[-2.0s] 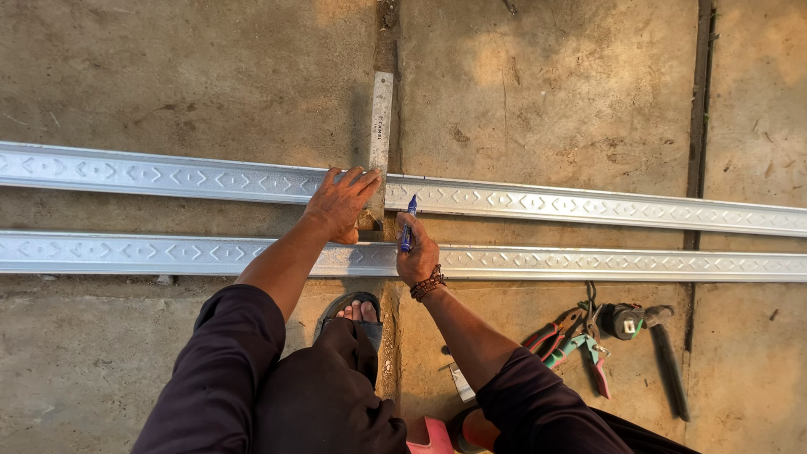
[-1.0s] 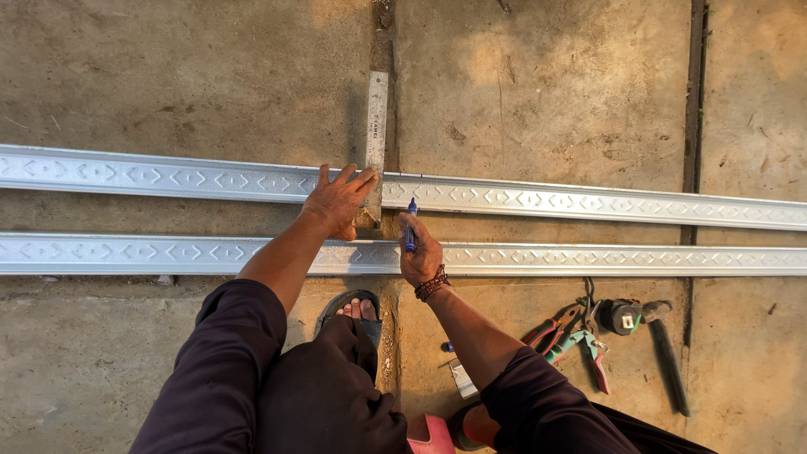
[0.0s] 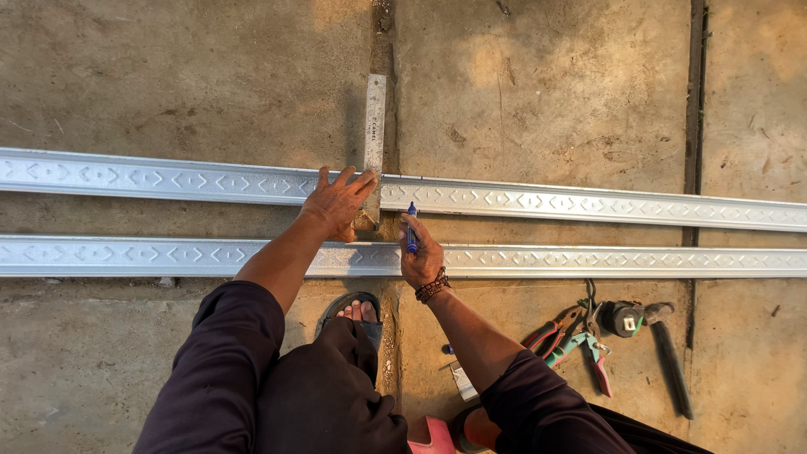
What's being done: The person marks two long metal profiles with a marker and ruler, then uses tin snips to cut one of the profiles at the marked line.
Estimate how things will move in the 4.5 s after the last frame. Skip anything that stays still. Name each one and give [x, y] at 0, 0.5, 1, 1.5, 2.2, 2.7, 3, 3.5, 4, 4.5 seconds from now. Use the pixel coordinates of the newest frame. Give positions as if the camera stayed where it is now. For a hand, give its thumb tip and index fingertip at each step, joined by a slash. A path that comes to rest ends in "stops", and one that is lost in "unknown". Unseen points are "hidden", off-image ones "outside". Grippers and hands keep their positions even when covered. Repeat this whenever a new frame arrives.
blue marker: [411, 228] [411, 229] [414, 185] [407, 181] [411, 201] [405, 215] [404, 217] [405, 222] [408, 194] [419, 196]
right hand: [401, 233]/[405, 216] [400, 233]/[404, 215] [404, 184]/[413, 179] [395, 180]/[405, 175] [403, 198]/[408, 196] [398, 214]/[402, 208] [397, 216]/[402, 211] [397, 219]/[401, 214] [398, 192]/[406, 185] [413, 193]/[417, 188]

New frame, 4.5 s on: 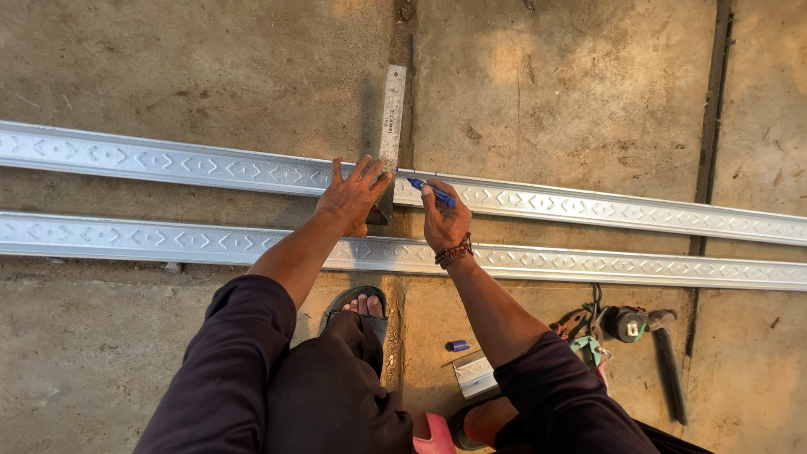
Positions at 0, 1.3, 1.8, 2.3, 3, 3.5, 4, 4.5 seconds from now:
steel try square: [390, 144] [387, 143] [490, 172] [465, 221] [451, 212] stops
blue marker: [431, 192] [505, 261] [546, 251] [502, 272] [458, 287] stops
left hand: [360, 234]/[390, 175] [372, 228]/[373, 194] [451, 264]/[462, 233] [431, 295]/[442, 272] [432, 285]/[442, 264] [424, 294]/[454, 236] stops
right hand: [426, 189]/[430, 183] [505, 258]/[503, 250] [547, 236]/[551, 227] [493, 268]/[490, 271] [448, 271]/[441, 276] stops

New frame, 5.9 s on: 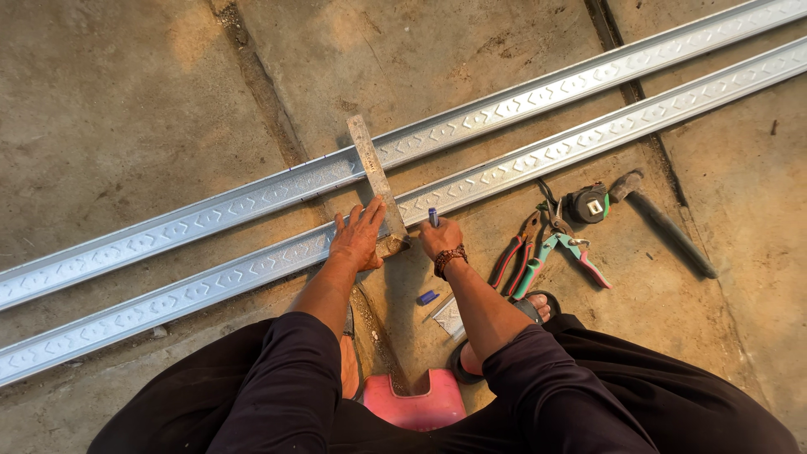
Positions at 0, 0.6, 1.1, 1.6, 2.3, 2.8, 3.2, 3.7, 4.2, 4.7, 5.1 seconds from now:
steel try square: [377, 179] [378, 177] [377, 176] [377, 177] [377, 178] [377, 177] [378, 177] [379, 178] [365, 183] [356, 187] [349, 190]
blue marker: [434, 219] [423, 200] [418, 200] [418, 199] [432, 222] [427, 223] [425, 211] [425, 227] [409, 239] [400, 241] [394, 244]
left hand: [378, 266]/[384, 204] [380, 265]/[385, 204] [379, 267]/[385, 205] [380, 267]/[385, 205] [381, 265]/[385, 203] [380, 265]/[386, 204] [380, 267]/[386, 204] [381, 267]/[386, 204] [369, 273]/[371, 209] [357, 275]/[362, 213] [351, 279]/[353, 216]
right hand: [422, 221]/[423, 231] [414, 192]/[416, 194] [408, 193]/[411, 196] [407, 192]/[411, 194] [425, 214]/[427, 223] [421, 215]/[426, 221] [416, 203]/[419, 206] [416, 230]/[419, 238] [394, 243]/[397, 243] [385, 245]/[388, 247] [376, 248]/[382, 251]

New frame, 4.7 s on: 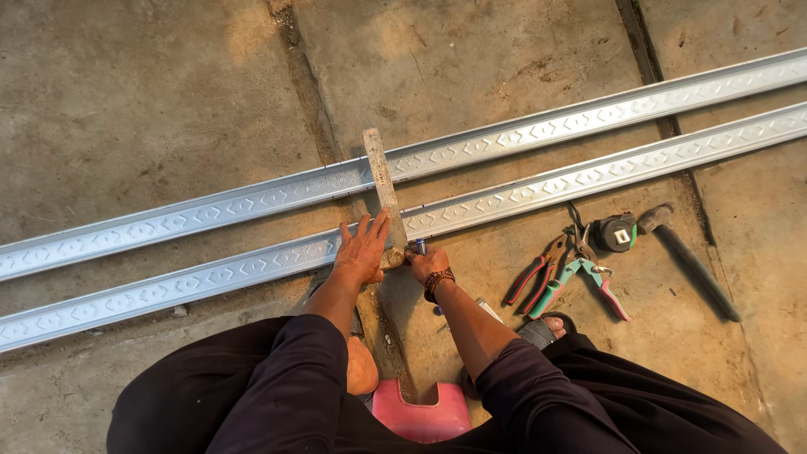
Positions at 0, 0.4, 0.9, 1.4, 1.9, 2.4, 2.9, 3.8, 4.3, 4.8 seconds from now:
blue marker: [421, 248] [415, 251] [416, 254] [413, 254] [412, 253] [413, 252] [412, 253] [416, 217] [413, 217] [422, 227]
right hand: [406, 251]/[408, 254] [396, 253]/[402, 257] [399, 256]/[400, 264] [395, 255]/[397, 261] [396, 256]/[399, 260] [396, 255]/[399, 258] [396, 257]/[399, 260] [410, 208]/[411, 213] [402, 211]/[407, 213] [415, 218]/[416, 220]

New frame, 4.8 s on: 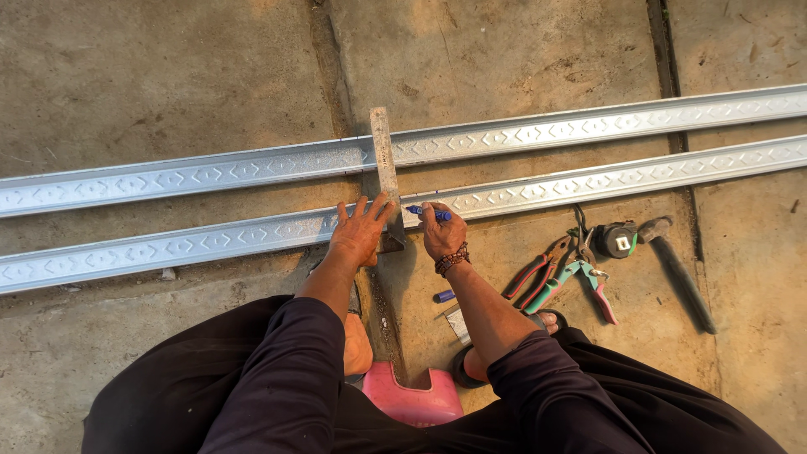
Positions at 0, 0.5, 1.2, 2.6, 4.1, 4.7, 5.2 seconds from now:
steel try square: [386, 172] [387, 171] [387, 171] [387, 171] [478, 158] [564, 243] [531, 240]
blue marker: [430, 213] [428, 238] [425, 235] [425, 233] [468, 252] [514, 293] [492, 292]
left hand: [369, 262]/[392, 204] [367, 261]/[393, 202] [369, 263]/[394, 203] [368, 262]/[394, 203] [407, 243]/[395, 189] [429, 286]/[426, 275] [422, 278]/[420, 269]
right hand: [425, 204]/[424, 206] [424, 233]/[424, 229] [419, 231]/[420, 230] [418, 230]/[420, 229] [456, 220]/[456, 221] [519, 262]/[519, 266] [495, 266]/[486, 272]

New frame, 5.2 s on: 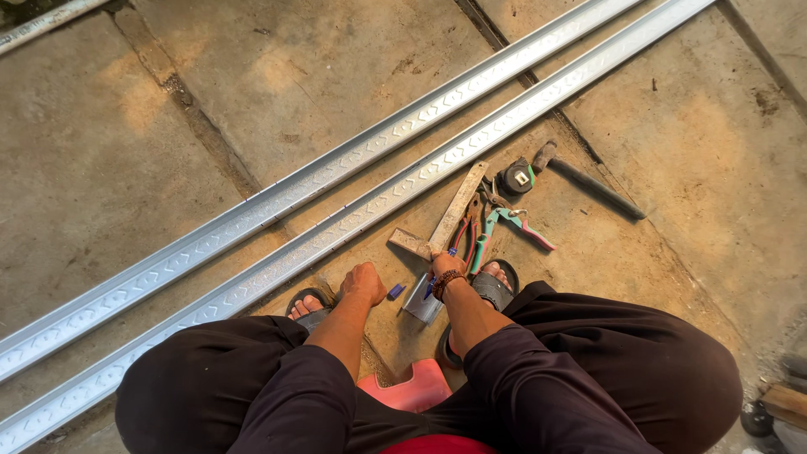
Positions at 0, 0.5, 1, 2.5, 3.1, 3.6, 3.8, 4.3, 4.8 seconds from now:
blue marker: [440, 270] [450, 249] [420, 225] [448, 253] [437, 246] stops
blue marker cap: [395, 291] [388, 271] [380, 247] [435, 272] [432, 264] stops
teal and pink tin snips: [499, 213] [499, 213] [499, 213] [499, 213] [499, 213] [499, 213] [499, 213] [501, 208] [380, 251]
left hand: [376, 287]/[372, 280] [399, 293]/[400, 284] [380, 247]/[377, 238] [411, 207]/[391, 176] [351, 254]/[344, 244] [382, 236]/[364, 228] [387, 237]/[370, 228] [407, 241]/[390, 240] [405, 240]/[403, 259]
right hand: [435, 247]/[430, 256] [452, 226]/[444, 237] [421, 205]/[416, 221] [444, 235]/[448, 254] [493, 227]/[536, 218] [504, 243]/[534, 238] [500, 247]/[525, 245] [487, 235]/[498, 235] [388, 266]/[395, 276]

